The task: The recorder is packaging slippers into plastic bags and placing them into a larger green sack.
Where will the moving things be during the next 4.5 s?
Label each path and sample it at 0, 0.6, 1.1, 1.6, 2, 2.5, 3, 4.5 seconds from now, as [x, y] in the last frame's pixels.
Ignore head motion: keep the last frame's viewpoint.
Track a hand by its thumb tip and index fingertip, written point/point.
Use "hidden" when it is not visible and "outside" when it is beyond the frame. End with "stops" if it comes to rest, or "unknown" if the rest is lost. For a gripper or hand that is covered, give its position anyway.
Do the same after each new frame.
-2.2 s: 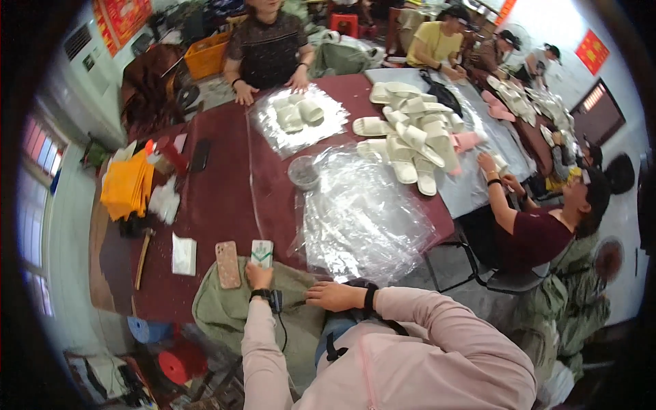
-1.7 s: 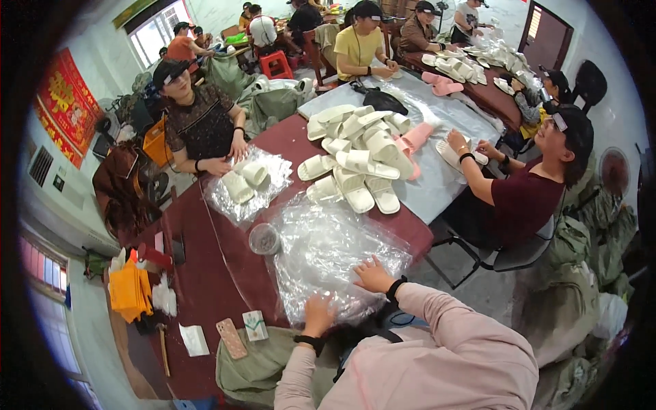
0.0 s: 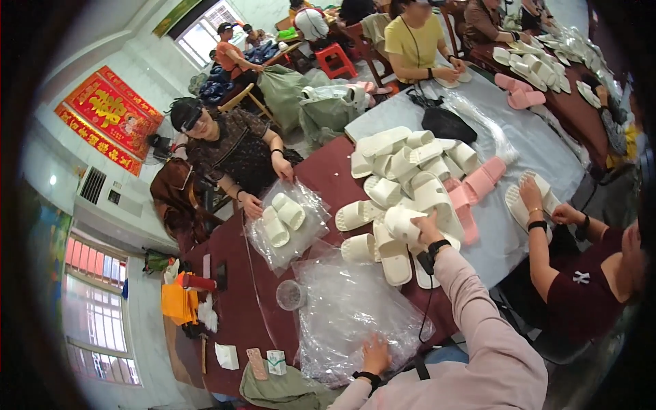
pair of white slippers: [412, 225] [436, 238] [431, 291] [437, 299] [442, 297] [396, 299] [406, 294] [406, 350]
left hand: [396, 355]/[393, 338] [395, 345]/[393, 340] [360, 337]/[359, 335] [351, 346]/[354, 340] [386, 360]/[369, 338] [368, 355]/[366, 345] [361, 356]/[356, 346] [366, 323]/[366, 307]
right hand: [427, 223]/[439, 207] [454, 222]/[450, 219] [441, 269]/[437, 269] [453, 286]/[449, 279] [458, 277]/[454, 275] [414, 293]/[414, 286] [409, 299]/[410, 289] [413, 335]/[416, 331]

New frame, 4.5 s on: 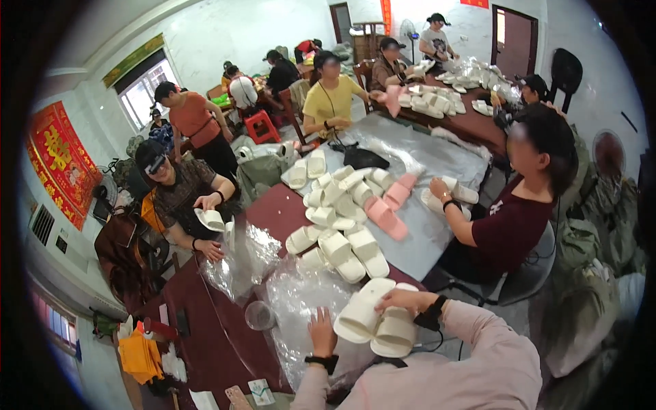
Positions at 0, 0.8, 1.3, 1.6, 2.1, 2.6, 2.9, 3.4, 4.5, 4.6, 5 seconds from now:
pair of white slippers: [377, 317] [388, 290] [358, 285] [355, 273] [332, 289] [325, 305] [322, 311] stops
clear plastic bag: [313, 313] [324, 305] [341, 286] [344, 276] [325, 288] [321, 304] [320, 311] stops
left hand: [331, 325]/[326, 309] [353, 321]/[354, 299] [364, 318]/[374, 298] [363, 322]/[367, 303] [335, 316]/[322, 307] [332, 332]/[331, 322] [317, 330]/[326, 322] [322, 337]/[327, 331] [301, 332]/[315, 323] [298, 331]/[315, 322] [288, 337]/[298, 330]
right hand: [376, 306]/[378, 309] [386, 281]/[382, 284] [391, 271]/[367, 280] [387, 270]/[368, 275] [357, 277]/[340, 277] [344, 295]/[329, 300] [338, 299]/[324, 304] [329, 314]/[323, 322] [340, 303]/[345, 298] [339, 301]/[344, 298] [338, 296]/[341, 298]

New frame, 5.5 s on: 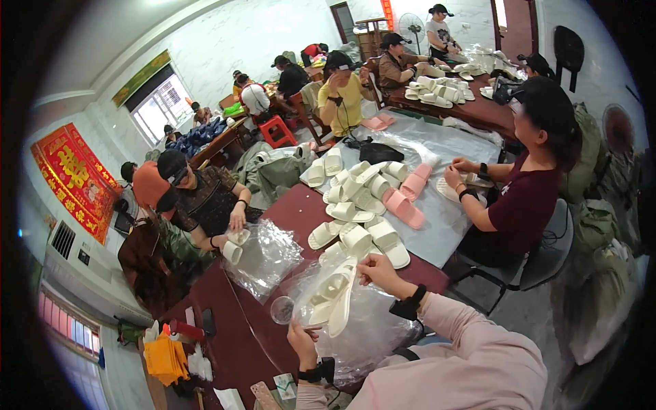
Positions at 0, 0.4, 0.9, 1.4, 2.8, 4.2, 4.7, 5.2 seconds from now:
pair of white slippers: [332, 297] [340, 302] [348, 304] [370, 298] outside outside outside outside
clear plastic bag: [332, 297] [341, 305] [349, 306] [373, 298] outside outside outside outside
left hand: [293, 320]/[303, 317] [285, 323]/[291, 311] [293, 324]/[303, 315] [319, 328]/[333, 322] outside outside outside outside
right hand: [358, 267]/[360, 270] [367, 258]/[370, 261] [386, 254]/[389, 256] [420, 240]/[421, 244] outside outside outside [369, 409]/[364, 408]

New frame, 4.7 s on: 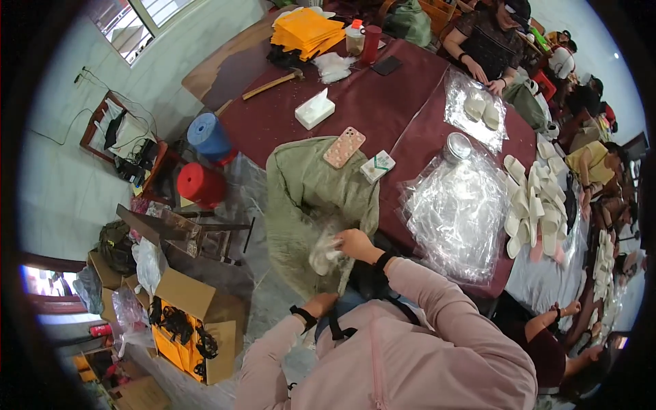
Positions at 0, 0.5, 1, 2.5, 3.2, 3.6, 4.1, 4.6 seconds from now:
pair of white slippers: [327, 251] [340, 242] hidden hidden hidden hidden hidden hidden
clear plastic bag: [327, 247] [340, 240] hidden hidden hidden hidden hidden hidden
large green woven sack: [318, 210] [321, 208] [338, 206] [343, 189] stops
left hand: [332, 303]/[337, 295] [349, 293]/[344, 293] [354, 277]/[353, 274] [324, 264]/[319, 262] [415, 222]/[416, 204] [420, 216]/[413, 191] [416, 215]/[411, 190] [429, 220]/[432, 196]
right hand: [338, 248]/[337, 241] [358, 257]/[356, 251] [366, 265]/[368, 266] [415, 214]/[428, 199] [428, 247]/[437, 233] [445, 248]/[450, 233] [458, 241]/[465, 232] [469, 237]/[482, 229]

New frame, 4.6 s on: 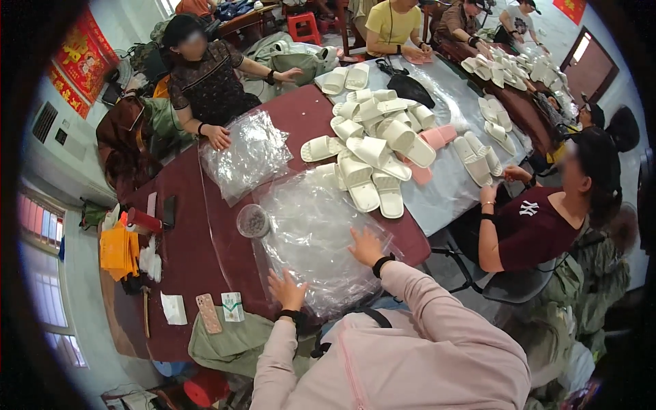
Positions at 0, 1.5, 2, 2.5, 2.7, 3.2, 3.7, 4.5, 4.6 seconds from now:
pair of white slippers: [407, 142] [406, 152] [384, 155] [372, 183] [352, 229] [331, 251] [331, 253] [331, 249] [336, 252]
left hand: [307, 284]/[287, 267] [333, 294]/[330, 280] [337, 289]/[334, 276] [337, 287]/[334, 274] [338, 286]/[335, 273] [337, 289]/[333, 278] stops
right hand: [351, 249]/[354, 228] [403, 168]/[403, 169] [388, 170]/[381, 168] [400, 217]/[388, 207] [390, 254]/[380, 244] [362, 269]/[364, 256] [337, 267]/[333, 258] [341, 252]/[335, 249] [349, 251]/[343, 249]

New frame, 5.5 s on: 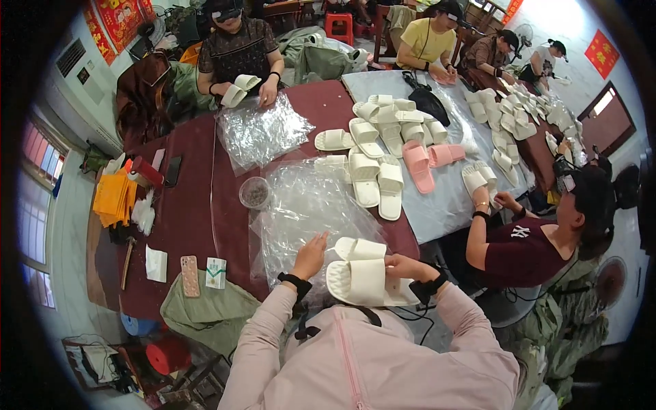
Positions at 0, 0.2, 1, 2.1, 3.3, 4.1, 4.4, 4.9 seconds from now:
pair of white slippers: [369, 275] [379, 254] [363, 247] [352, 211] [329, 229] [342, 230] [340, 226] [310, 243]
clear plastic bag: [313, 225] [311, 221] [317, 219] [339, 213] [331, 225] [340, 238] [340, 238] [307, 251]
left hand: [324, 247]/[327, 232] [333, 252]/[334, 235] [343, 247]/[339, 229] [334, 253]/[324, 228] [324, 253]/[318, 225] [320, 244]/[325, 231] [312, 248]/[315, 232] [255, 295]/[260, 297]
right hand: [380, 273]/[372, 273] [378, 262]/[372, 258] [361, 262]/[362, 259] [342, 238]/[350, 226] [351, 270]/[342, 239] [360, 238]/[357, 227] [362, 228]/[360, 217] [370, 220]/[364, 210]

